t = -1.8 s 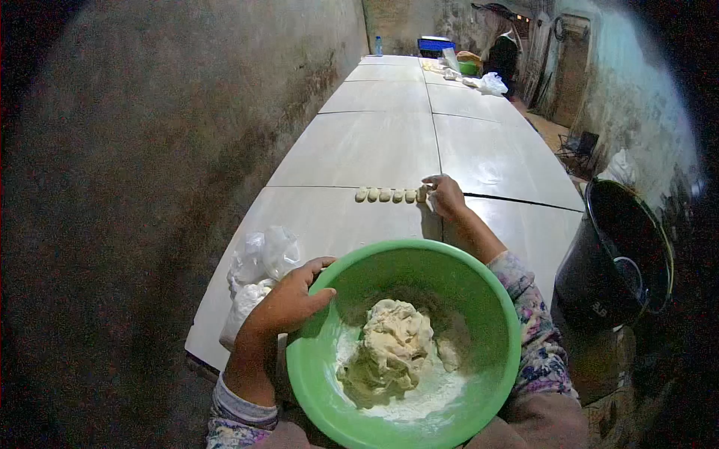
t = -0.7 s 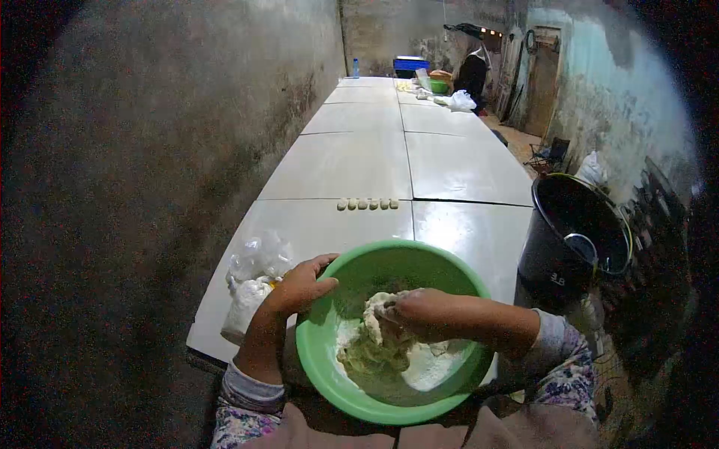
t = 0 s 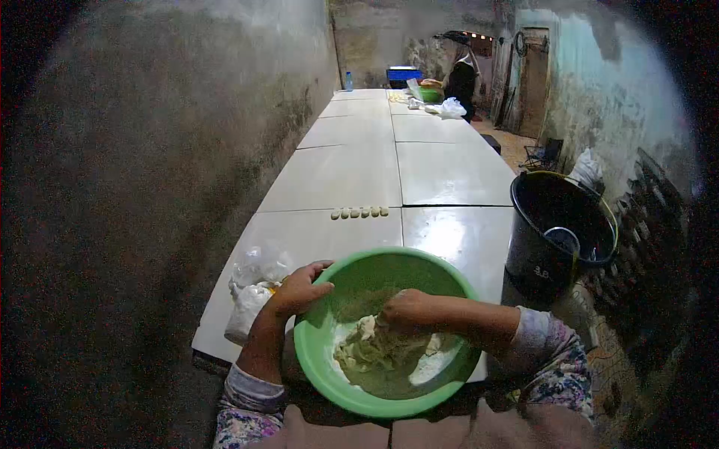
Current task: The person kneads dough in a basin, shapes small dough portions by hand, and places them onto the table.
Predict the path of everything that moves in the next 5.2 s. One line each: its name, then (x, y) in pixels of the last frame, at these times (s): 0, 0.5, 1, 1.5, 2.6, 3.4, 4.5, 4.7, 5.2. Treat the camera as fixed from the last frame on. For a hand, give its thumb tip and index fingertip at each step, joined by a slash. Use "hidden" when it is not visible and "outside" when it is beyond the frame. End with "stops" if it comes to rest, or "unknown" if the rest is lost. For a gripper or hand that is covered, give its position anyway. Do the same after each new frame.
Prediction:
small dough portion: hidden hidden (394, 277) (414, 258) (388, 301) (393, 293) (392, 247) (392, 253) (385, 252)
left hand: (330, 285)/(335, 266) (330, 285)/(334, 263) (333, 286)/(334, 261) (383, 313)/(387, 296) (382, 308)/(389, 301) (370, 313)/(385, 300) (391, 266)/(397, 251) (389, 262)/(395, 253) (385, 254)/(387, 261)
right hand: (394, 329)/(391, 322) (400, 329)/(395, 322) (389, 281)/(387, 277) (412, 263)/(407, 260) (399, 285)/(399, 270) (402, 293)/(393, 285) (398, 254)/(397, 246) stops

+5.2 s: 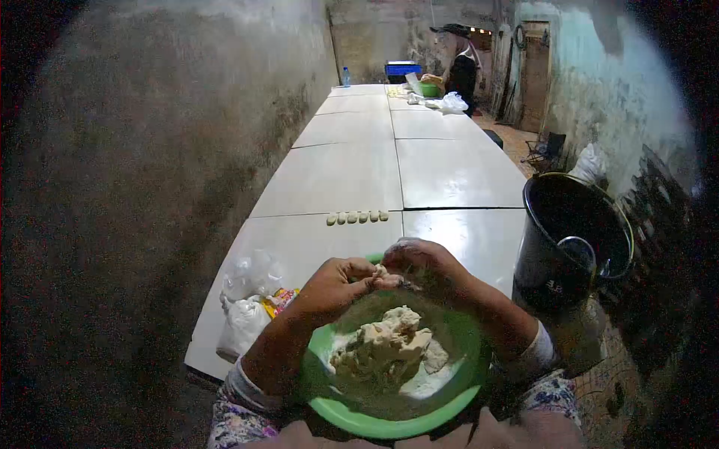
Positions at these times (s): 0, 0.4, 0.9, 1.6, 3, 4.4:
left hand: (381, 275)/(383, 282) (386, 283)/(388, 269) (380, 285)/(382, 275) (381, 278)/(389, 270) (377, 290)/(381, 299) (390, 311)/(389, 304)
right hand: (391, 275)/(391, 262) (391, 279)/(392, 268) (393, 271)/(396, 265) (392, 280)/(396, 267) (384, 291)/(376, 273) (396, 264)/(394, 271)

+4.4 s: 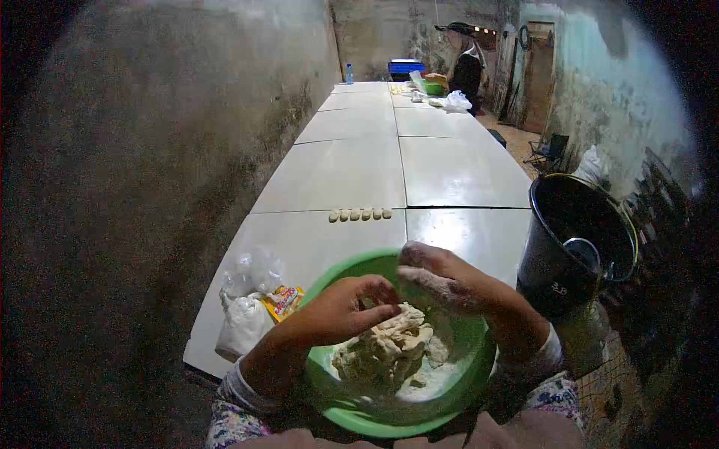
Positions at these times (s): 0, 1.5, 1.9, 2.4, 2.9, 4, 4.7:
left hand: (395, 311)/(395, 304) (378, 283)/(386, 294) (382, 284)/(388, 302) (382, 285)/(389, 293) (383, 283)/(378, 295) (386, 288)/(392, 309) (390, 298)/(393, 310)
right hand: (403, 263)/(400, 270) (397, 274)/(386, 264) (396, 291)/(394, 276) (399, 285)/(405, 277) (405, 280)/(401, 267) (399, 288)/(390, 284) (402, 288)/(394, 275)

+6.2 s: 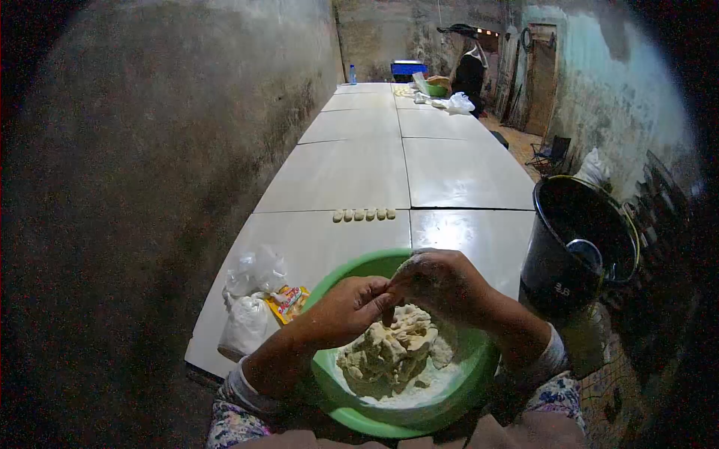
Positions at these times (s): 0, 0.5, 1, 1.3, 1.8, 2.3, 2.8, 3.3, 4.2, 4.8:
small dough portion: hidden (392, 288) (392, 288) (397, 290) (387, 286) (390, 289) (400, 279) (411, 269) (404, 273) (399, 275)
left hand: (394, 291)/(394, 307) (392, 285)/(400, 304) (396, 295)/(396, 310) (404, 306)/(409, 311) (393, 286)/(404, 298) (395, 290)/(395, 308) (386, 278)/(394, 272) (386, 279)/(379, 252) (395, 302)/(385, 251) (394, 304)/(386, 252)
right hand: (404, 289)/(400, 287) (404, 284)/(409, 289) (403, 278)/(406, 291) (399, 286)/(404, 300) (411, 295)/(400, 281) (412, 291)/(403, 278) (410, 283)/(391, 260) (411, 277)/(397, 239) (401, 295)/(395, 285) (409, 283)/(400, 269)

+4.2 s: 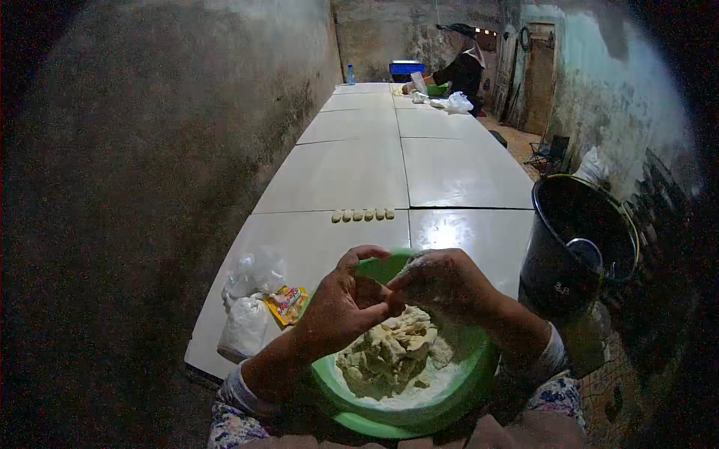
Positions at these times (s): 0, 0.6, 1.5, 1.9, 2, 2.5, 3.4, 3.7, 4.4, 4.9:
small dough portion: (403, 273) (398, 276) (385, 268) (384, 274) (388, 275) (390, 280) (392, 288) (391, 285) stops
left hand: (394, 303)/(384, 252) (393, 305)/(385, 253) (380, 273)/(399, 284) (378, 274)/(397, 287) (380, 274)/(399, 284) (389, 284)/(398, 288) (395, 293)/(401, 294) (390, 290)/(397, 294) (395, 291)/(403, 284) (391, 283)/(400, 281)
right hand: (401, 295)/(395, 285) (409, 283)/(399, 270) (397, 285)/(393, 243) (397, 304)/(386, 258) (397, 302)/(391, 259) (407, 292)/(401, 275) (408, 291)/(394, 280) (407, 300)/(391, 271) (409, 293)/(395, 276) (406, 277)/(399, 273)

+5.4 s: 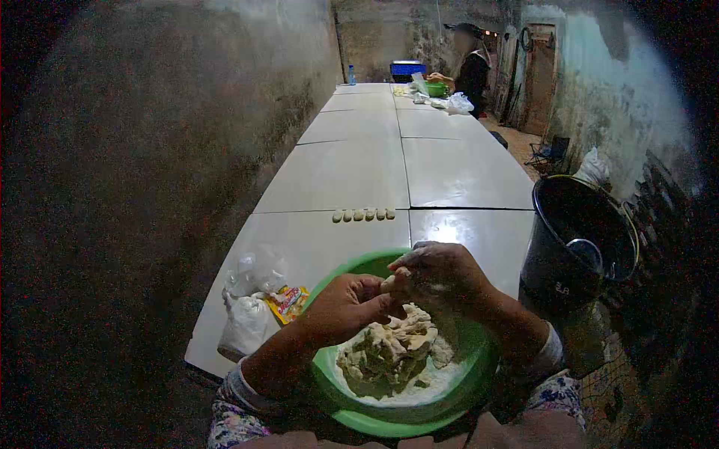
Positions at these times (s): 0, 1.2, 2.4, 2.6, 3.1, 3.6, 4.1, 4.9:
small dough portion: (390, 284) (406, 208) (401, 213) stops
left hand: (396, 296)/(404, 300) (349, 278)/(352, 253) (348, 276)/(353, 252) (348, 276)/(353, 253) (348, 276)/(352, 252) (349, 276)/(350, 252) (357, 277)/(356, 251) (363, 278)/(362, 247)
right hand: (403, 272)/(394, 260) (403, 197)/(404, 196) (409, 215)/(404, 212) (408, 211)/(406, 209) (415, 185)/(409, 180) (406, 336)/(395, 325) (390, 332)/(383, 325) (392, 313)/(383, 299)

